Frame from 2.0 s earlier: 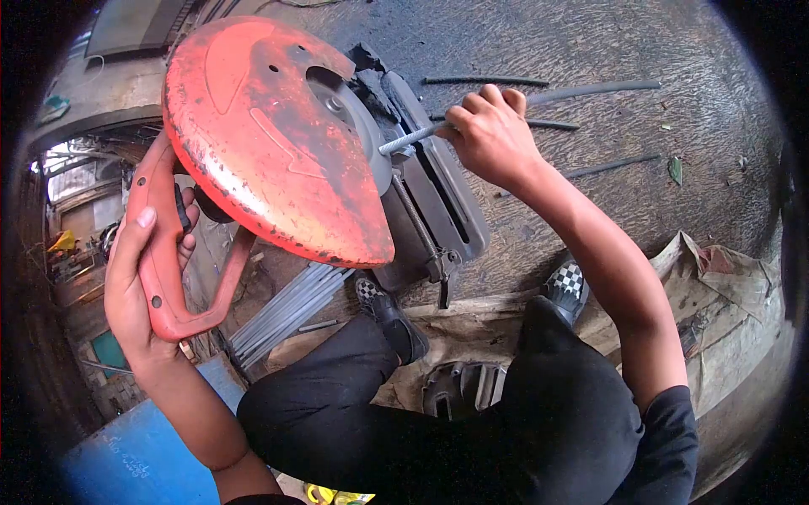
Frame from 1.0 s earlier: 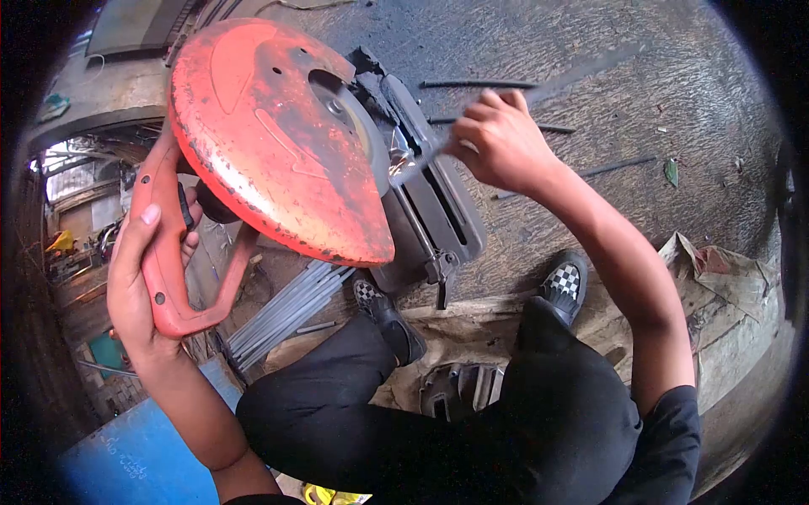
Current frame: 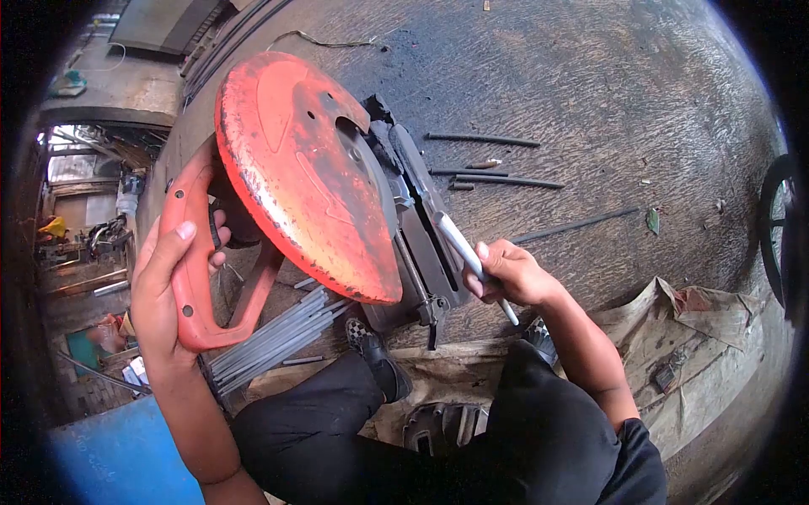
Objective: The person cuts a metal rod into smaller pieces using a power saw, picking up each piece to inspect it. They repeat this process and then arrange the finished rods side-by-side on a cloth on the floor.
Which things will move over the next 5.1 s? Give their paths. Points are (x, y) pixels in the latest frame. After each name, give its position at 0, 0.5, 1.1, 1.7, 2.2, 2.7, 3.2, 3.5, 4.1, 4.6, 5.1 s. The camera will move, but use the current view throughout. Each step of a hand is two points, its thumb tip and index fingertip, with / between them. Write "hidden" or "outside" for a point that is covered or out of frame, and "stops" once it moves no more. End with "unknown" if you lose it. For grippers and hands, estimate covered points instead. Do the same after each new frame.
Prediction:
red chop saw: (319, 205) (317, 206) (316, 207) (316, 207) (316, 208) (316, 208) (231, 266) (155, 351) stops
gray threaded metal rod: (482, 271) (479, 238) (478, 252) (498, 219) (506, 204) (515, 173) (489, 303) outside outside outside outside
right hand: (478, 242)/(476, 291) (446, 220)/(466, 246) (437, 235)/(453, 250) (447, 215)/(469, 221) (447, 209)/(468, 208) (451, 201)/(468, 192) (469, 321)/(476, 318) unknown

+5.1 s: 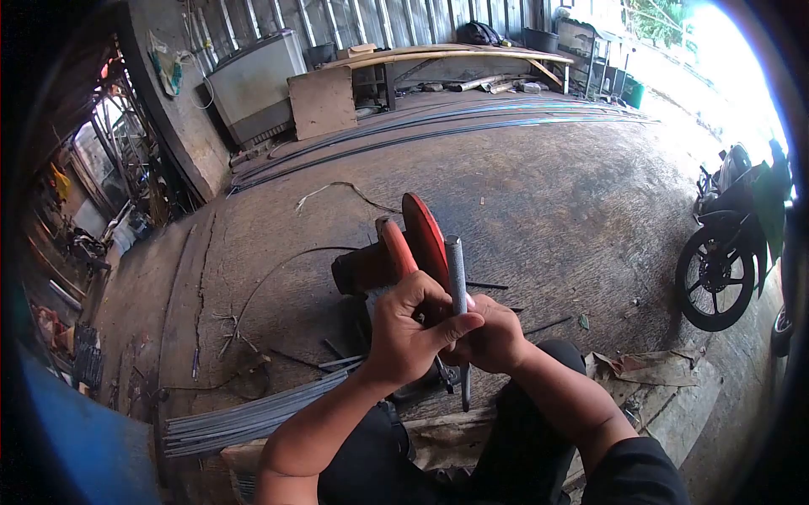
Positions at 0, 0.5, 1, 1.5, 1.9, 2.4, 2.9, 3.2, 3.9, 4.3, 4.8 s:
red chop saw: (389, 264) (389, 264) (427, 260) (427, 268) (423, 271) (423, 271) (419, 272) (418, 273) (417, 273) stops
gray threaded metal rod: (461, 322) (461, 321) (513, 286) (484, 323) (478, 323) (480, 324) (483, 315) (483, 316) (478, 323) (476, 327) (490, 305)
left hand: (472, 320)/(453, 308) (470, 319)/(454, 306) (397, 239)/(383, 239) stops
right hand: (470, 287)/(450, 329) (470, 288)/(455, 330) (496, 273)/(494, 285) (465, 310)/(464, 321) (460, 309)/(461, 316) (458, 311)/(461, 315) (467, 301)/(466, 316) (468, 303)/(469, 320) (460, 311)/(465, 321) (458, 314)/(462, 321) (468, 303)/(470, 302)

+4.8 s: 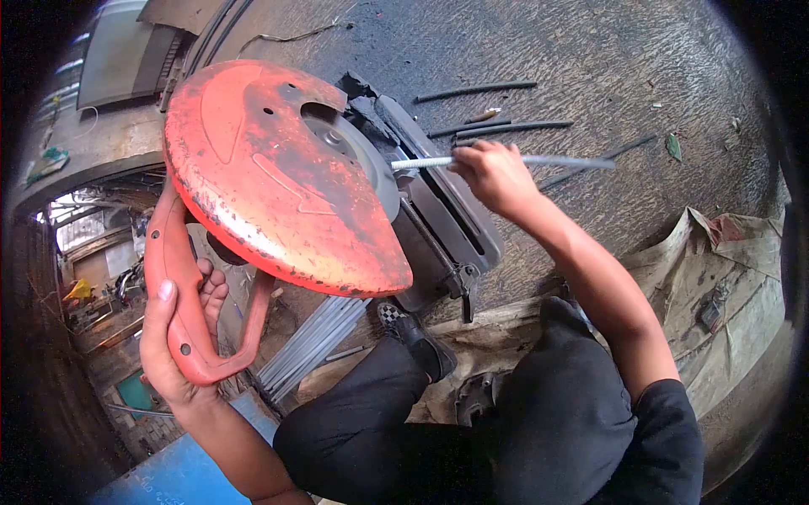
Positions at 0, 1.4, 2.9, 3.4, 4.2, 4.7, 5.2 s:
red chop saw: (301, 202) (313, 193) (286, 184) stops
gray threaded metal rod: (503, 159) (526, 150) outside outside outside outside (188, 441)
left hand: (157, 287)/(180, 255) (156, 288)/(179, 244) outside outside outside (180, 503)/(180, 491) (166, 435)/(165, 419)
right hand: (454, 169)/(460, 162) (478, 202)/(485, 192) outside outside outside outside (200, 498)/(189, 443)

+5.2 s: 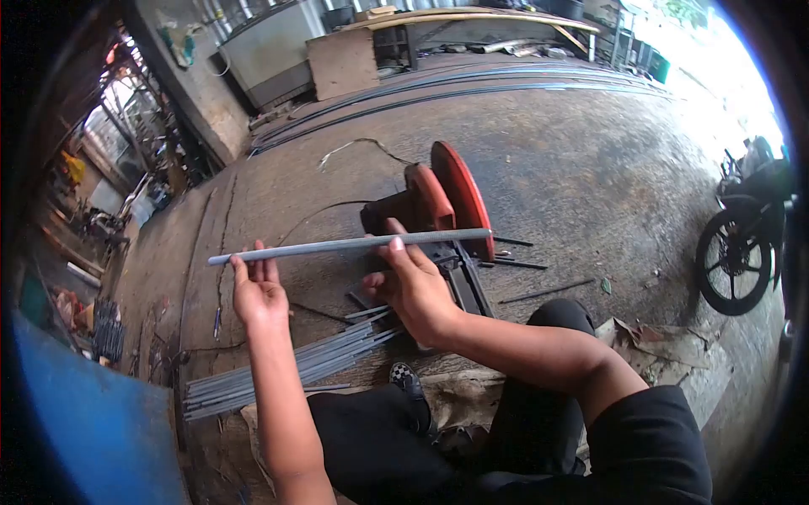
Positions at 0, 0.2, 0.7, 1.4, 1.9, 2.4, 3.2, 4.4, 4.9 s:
gray threaded metal rod: (348, 244) (356, 242) (358, 246) (355, 255) (354, 254) (295, 274) (302, 415) (297, 425) (296, 426)
left hand: (233, 258)/(241, 251) (234, 257)/(246, 252) (240, 258)/(252, 256) (243, 265)/(258, 258) (248, 271)/(262, 260) (273, 281)/(278, 276) (300, 417)/(289, 409) (291, 428)/(287, 422) (289, 429)/(287, 423)
right hand: (398, 240)/(390, 229) (390, 233)/(366, 241) (380, 238)/(365, 259) (367, 260)/(355, 251) (365, 259)/(354, 245) (306, 304)/(308, 302) (330, 414)/(326, 411) (326, 423)/(320, 420) (325, 423)/(318, 419)

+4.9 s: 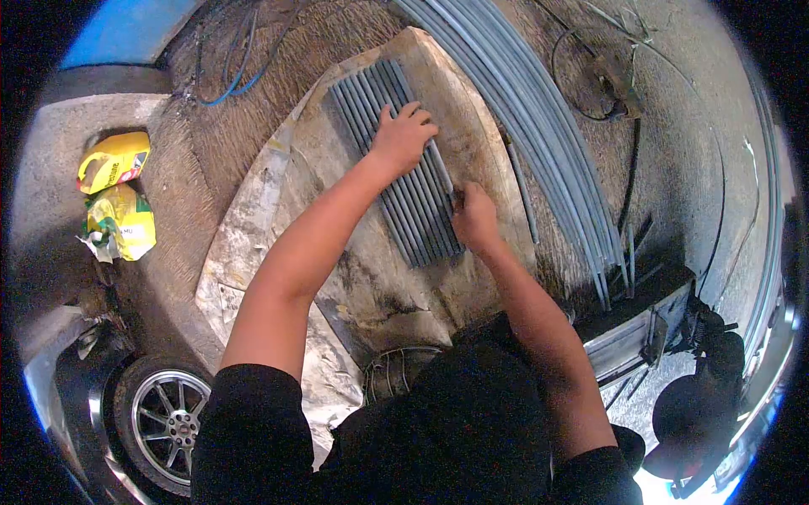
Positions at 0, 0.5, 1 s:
left hand: (421, 140)/(430, 131) (420, 140)/(429, 129) (421, 141)/(406, 103)

